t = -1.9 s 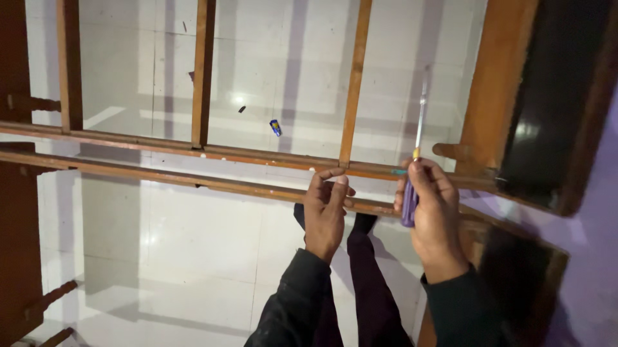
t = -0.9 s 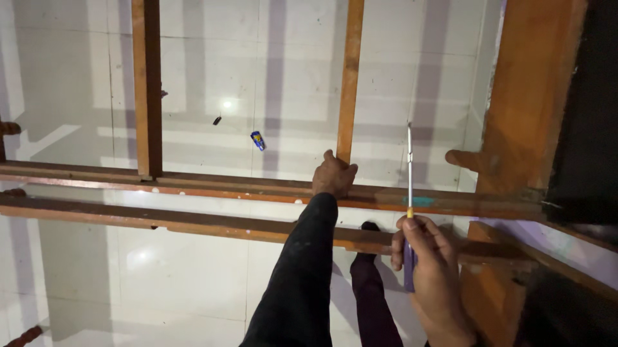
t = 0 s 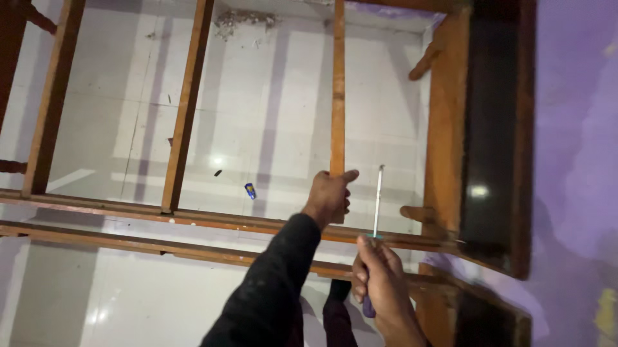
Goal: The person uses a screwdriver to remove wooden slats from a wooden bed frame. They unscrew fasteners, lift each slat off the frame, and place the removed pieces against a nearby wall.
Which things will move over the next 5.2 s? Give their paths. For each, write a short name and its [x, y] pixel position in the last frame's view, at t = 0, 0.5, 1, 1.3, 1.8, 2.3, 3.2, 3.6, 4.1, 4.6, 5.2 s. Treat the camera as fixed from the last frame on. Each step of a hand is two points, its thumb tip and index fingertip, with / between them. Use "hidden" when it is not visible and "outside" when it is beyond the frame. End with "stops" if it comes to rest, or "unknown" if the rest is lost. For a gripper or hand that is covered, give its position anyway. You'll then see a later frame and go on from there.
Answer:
purple-handled screwdriver: [375, 239] [400, 255] [327, 241] [257, 191] [251, 239] hidden hidden hidden hidden hidden hidden
long wooden bed slat: [338, 101] [280, 177] hidden hidden [56, 280] hidden outside outside outside outside outside
left hand: [357, 172]/[349, 183] [345, 186]/[348, 188] outside outside outside outside unknown
right hand: [364, 240]/[358, 253] [385, 248]/[384, 264] [300, 286]/[284, 236] [370, 118]/[258, 241] [139, 222]/[193, 225] unknown

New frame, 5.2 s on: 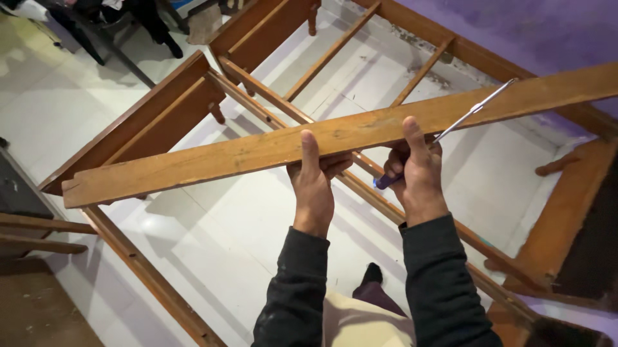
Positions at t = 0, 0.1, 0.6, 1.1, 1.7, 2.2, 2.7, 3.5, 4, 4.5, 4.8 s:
purple-handled screwdriver: [442, 135] [430, 134] [379, 126] [328, 104] [266, 95] [217, 81] [172, 71] [113, 33] [97, 10] outside outside
long wooden bed slat: [357, 132] [343, 132] [300, 130] [243, 126] [184, 125] [137, 109] [94, 101] [35, 65] [22, 44] outside outside
left hand: [305, 136]/[330, 135] [292, 133]/[316, 133] [249, 135]/[275, 133] [205, 125]/[235, 125] [141, 125]/[171, 125] [86, 114]/[118, 113] [33, 107]/[70, 106] outside outside outside outside
right hand: [411, 117]/[404, 133] [396, 119]/[389, 134] [346, 113]/[347, 132] [305, 91]/[298, 116] [247, 85]/[244, 115] [193, 70]/[194, 97] [148, 65]/[142, 82] [88, 25]/[86, 43] [72, 5]/[68, 22] outside/[47, 7] outside/[22, 0]

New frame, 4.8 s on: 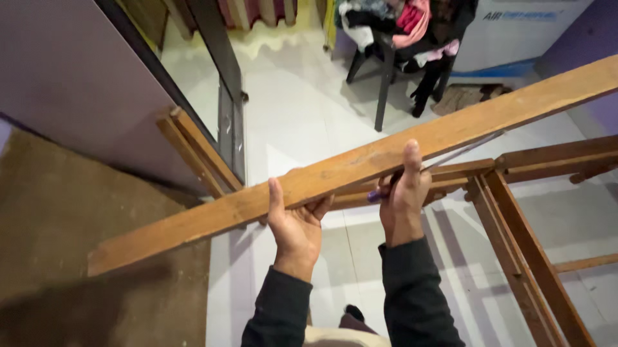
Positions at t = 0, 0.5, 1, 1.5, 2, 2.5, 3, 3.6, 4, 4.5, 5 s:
purple-handled screwdriver: [433, 166] [347, 144] [275, 147] [277, 133] [261, 107] [222, 67] [198, 55] [189, 120] [201, 129] [206, 131] [214, 121]
long wooden bed slat: [359, 164] [198, 126] [75, 139] [91, 126] [115, 105] [154, 100] [164, 67] [141, 101] [147, 104] [156, 103] [170, 102]
left hand: [268, 182]/[301, 169] [186, 144]/[221, 137] [119, 157]/[155, 144] [131, 142]/[149, 134] [172, 130]/[170, 132] [224, 138]/[223, 143] [232, 138]/[226, 135] [171, 134]/[177, 124] [165, 124]/[174, 113] [167, 135]/[184, 116] [176, 133]/[191, 116]
right hand: [413, 145]/[397, 160] [329, 123]/[318, 134] [259, 124]/[251, 136] [263, 115]/[252, 134] [253, 106]/[254, 131] [205, 70]/[204, 80] [165, 75]/[182, 59] [171, 127]/[190, 118] [184, 135]/[201, 125] [188, 134]/[206, 126] [199, 135]/[212, 125]

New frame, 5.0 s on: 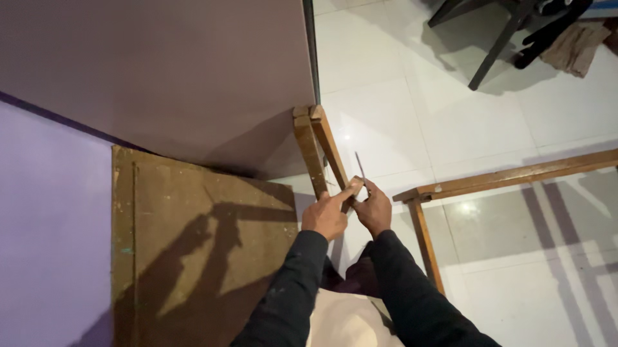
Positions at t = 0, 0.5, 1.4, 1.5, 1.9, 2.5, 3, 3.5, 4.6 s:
purple-handled screwdriver: [364, 177] [372, 175] [331, 163] [332, 164] [332, 162] [335, 161] [342, 153] [409, 198] outside
long wooden bed slat: [351, 191] [345, 183] [318, 168] [316, 167] [314, 171] [311, 171] [327, 175] stops
left hand: [339, 215]/[353, 187] [330, 191]/[334, 165] [324, 187]/[317, 156] [323, 187]/[312, 150] [322, 192]/[306, 151] [322, 184]/[299, 146] [320, 139]/[321, 135] [383, 146]/[386, 150] outside
right hand: [346, 197]/[359, 180] [361, 184]/[364, 175] [331, 176]/[328, 160] [332, 174]/[328, 160] [331, 175]/[330, 161] [330, 169]/[328, 158] [345, 157]/[335, 166] [413, 201]/[397, 209] outside

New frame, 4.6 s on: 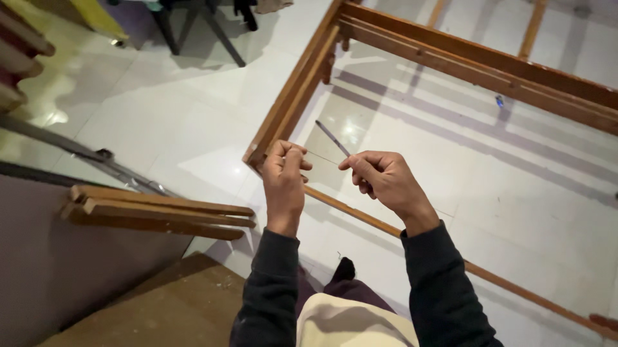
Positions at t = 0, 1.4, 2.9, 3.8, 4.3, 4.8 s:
purple-handled screwdriver: [348, 154] [497, 90] outside outside outside outside
left hand: [298, 151]/[299, 147] [501, 78]/[505, 73] outside outside outside outside
right hand: [352, 158]/[343, 170] [513, 111]/[496, 114] outside outside outside outside

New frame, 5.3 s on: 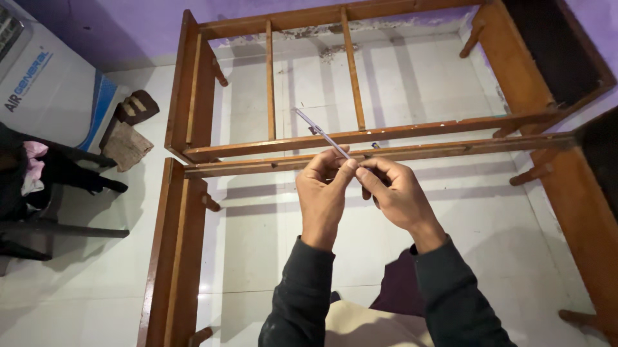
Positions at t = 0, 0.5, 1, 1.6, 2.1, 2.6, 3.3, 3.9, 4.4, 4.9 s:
purple-handled screwdriver: [343, 154] [414, 125] [432, 108] [412, 82] [396, 72] [402, 83] [402, 126] [382, 148] [372, 156] [374, 143]
long wooden bed slat: [352, 67] [352, 67] [352, 67] [352, 67] [352, 67] [352, 67] [352, 67] [352, 67] [369, 107] [371, 93]
left hand: [353, 161]/[347, 147] [425, 132]/[420, 123] [444, 115]/[438, 106] [421, 87]/[417, 83] [402, 73]/[400, 71] [384, 82]/[385, 83] [364, 119]/[364, 122] [368, 146]/[360, 147] [360, 151]/[360, 158] [357, 152]/[359, 158]
right hand: [359, 171]/[353, 174] [435, 143]/[425, 145] [458, 113]/[451, 113] [429, 91]/[423, 90] [409, 80]/[403, 81] [410, 90]/[408, 90] [395, 127]/[398, 138] [375, 148]/[376, 150] [361, 148]/[368, 152] [365, 144]/[367, 146]

